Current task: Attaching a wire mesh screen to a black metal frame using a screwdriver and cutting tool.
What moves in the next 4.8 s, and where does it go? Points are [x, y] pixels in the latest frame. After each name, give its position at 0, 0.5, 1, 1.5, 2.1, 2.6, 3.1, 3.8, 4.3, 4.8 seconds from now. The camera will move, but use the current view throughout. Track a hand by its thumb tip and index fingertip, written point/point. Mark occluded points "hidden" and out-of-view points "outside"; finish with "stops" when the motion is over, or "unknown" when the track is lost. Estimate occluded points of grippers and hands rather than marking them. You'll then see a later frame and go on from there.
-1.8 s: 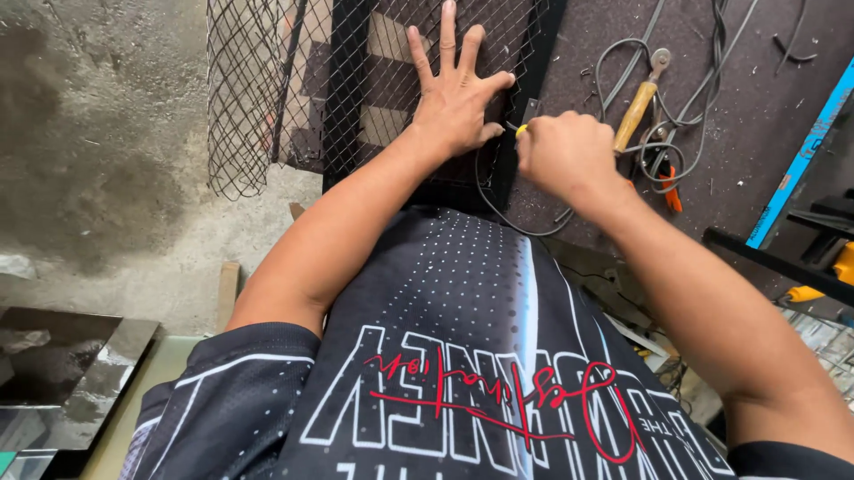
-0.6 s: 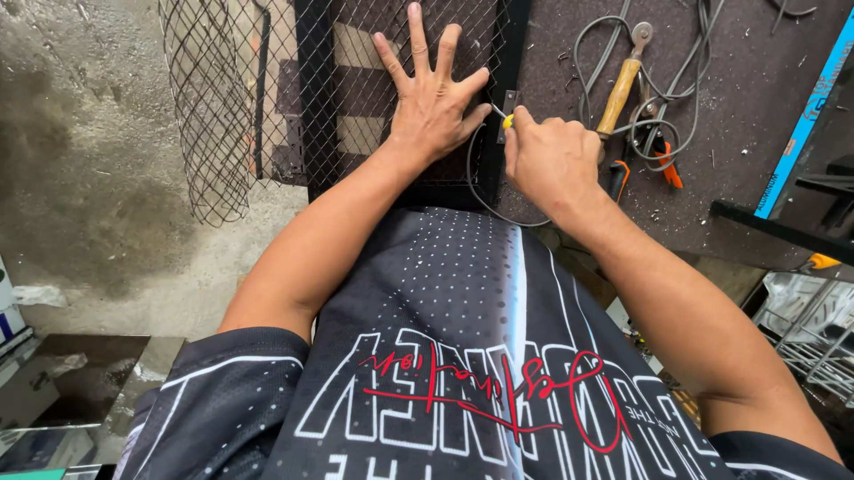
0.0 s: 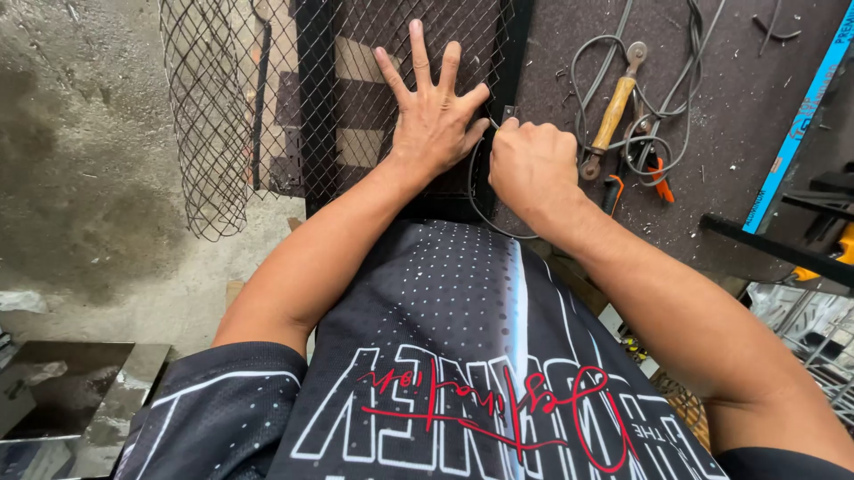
yellow and black screwdriver: [503, 131] [499, 132] [487, 138] [494, 135] [489, 127] [503, 124] [511, 130] [513, 127] outside outside
wire mesh sheet: [334, 104] [334, 104] [334, 104] [334, 104] [334, 104] [334, 104] [329, 105] [327, 114] outside outside
left hand: [486, 124]/[479, 94] [485, 124]/[479, 92] [477, 128]/[475, 93] [476, 129]/[472, 97] [476, 125]/[473, 95] [475, 125]/[478, 87] [479, 102]/[503, 54] [482, 104]/[487, 53] outside unknown
right hand: [502, 144]/[515, 146] [502, 144]/[514, 145] [494, 157]/[503, 142] [495, 138]/[509, 142] [492, 133]/[506, 135] [504, 131]/[518, 132] [515, 136]/[519, 122] [516, 133]/[523, 118] outside outside

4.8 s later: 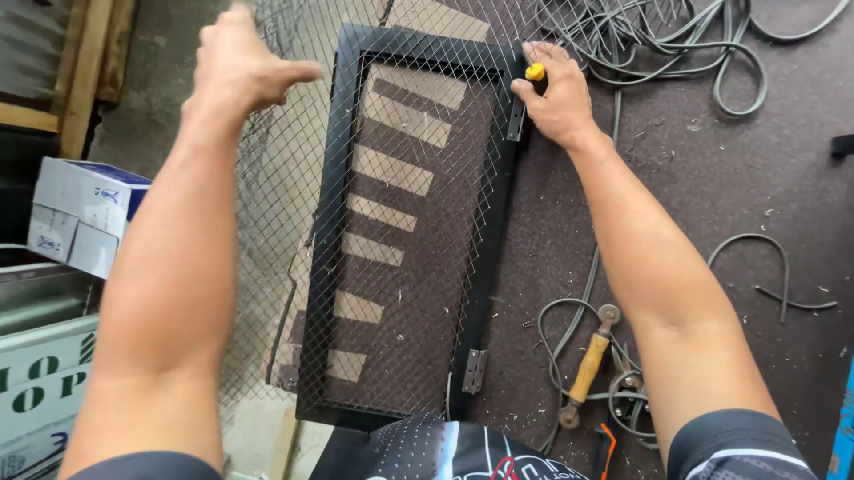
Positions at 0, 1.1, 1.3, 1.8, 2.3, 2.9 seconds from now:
yellow and black screwdriver: [535, 73] [538, 63] [519, 73] [506, 46] [502, 47] hidden
wire mesh sheet: [360, 213] [347, 206] [350, 202] [349, 205] [353, 210] [345, 225]
left hand: [316, 65]/outside [240, 68]/[195, 32] [227, 64]/[206, 47] [244, 71]/[206, 29] [251, 74]/[205, 44] [441, 209]/[454, 154]
right hand: [514, 89]/[525, 49] [510, 69]/[515, 50] [489, 91]/[516, 46] [489, 64]/[497, 16] [467, 90]/[509, 34] [474, 102]/[513, 74]

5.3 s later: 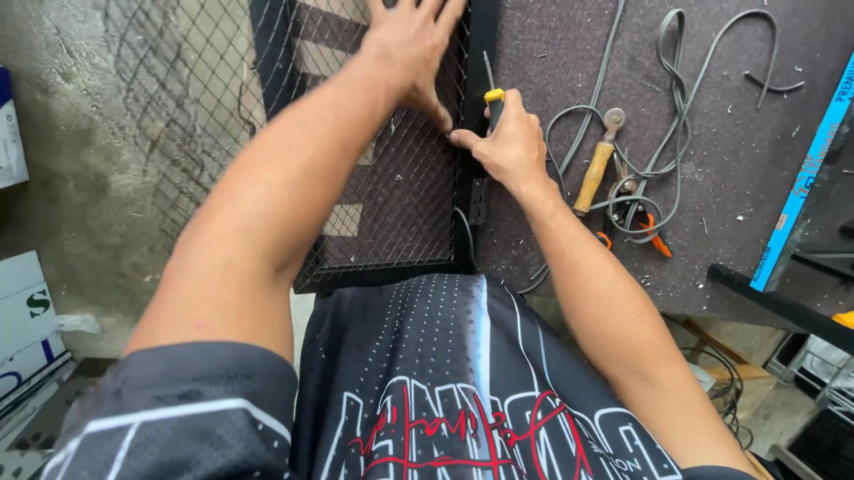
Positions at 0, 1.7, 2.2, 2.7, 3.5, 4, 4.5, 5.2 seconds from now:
yellow and black screwdriver: [495, 100] [506, 103] [508, 101] [498, 111] [486, 199] [469, 183] [474, 188] [473, 177]
wire mesh sheet: hidden [303, 64] hidden hidden [297, 151] stops
right hand: [452, 139]/[497, 112] [473, 144]/[499, 118] [474, 141]/[502, 114] [463, 166]/[496, 120] [488, 197]/[495, 195] [464, 184]/[490, 183] [478, 189]/[486, 185] [474, 182]/[479, 181]

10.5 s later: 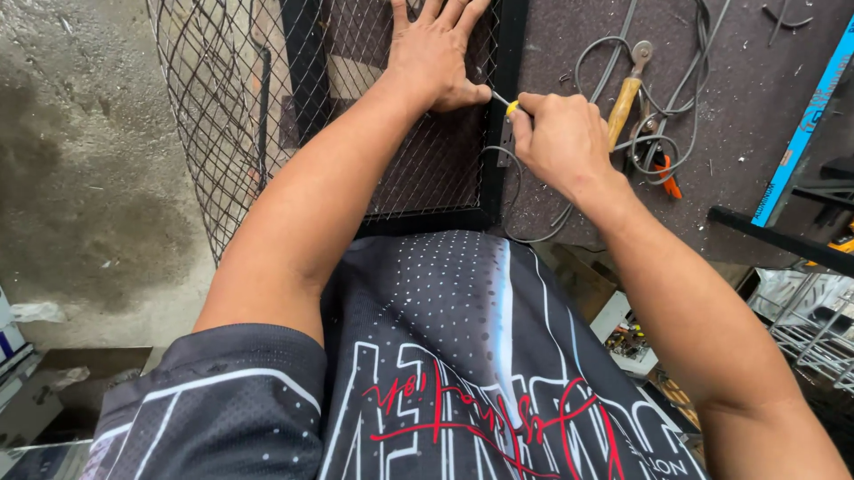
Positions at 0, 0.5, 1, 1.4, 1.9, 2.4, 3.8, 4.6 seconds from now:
yellow and black screwdriver: [514, 109] [513, 107] [508, 104] [518, 101] [515, 94] [517, 91] stops
left hand: [485, 97]/outside [486, 98]/outside [487, 99]/outside [488, 99]/outside [486, 99]/outside [486, 98]/outside [484, 81]/outside [489, 74]/outside
right hand: [516, 113]/[521, 114] [515, 112]/[525, 113] [509, 108]/[524, 113] [525, 100]/[525, 96] [519, 90]/[521, 89] [523, 90]/[525, 84] [518, 93]/[519, 89] [518, 92]/[526, 93]

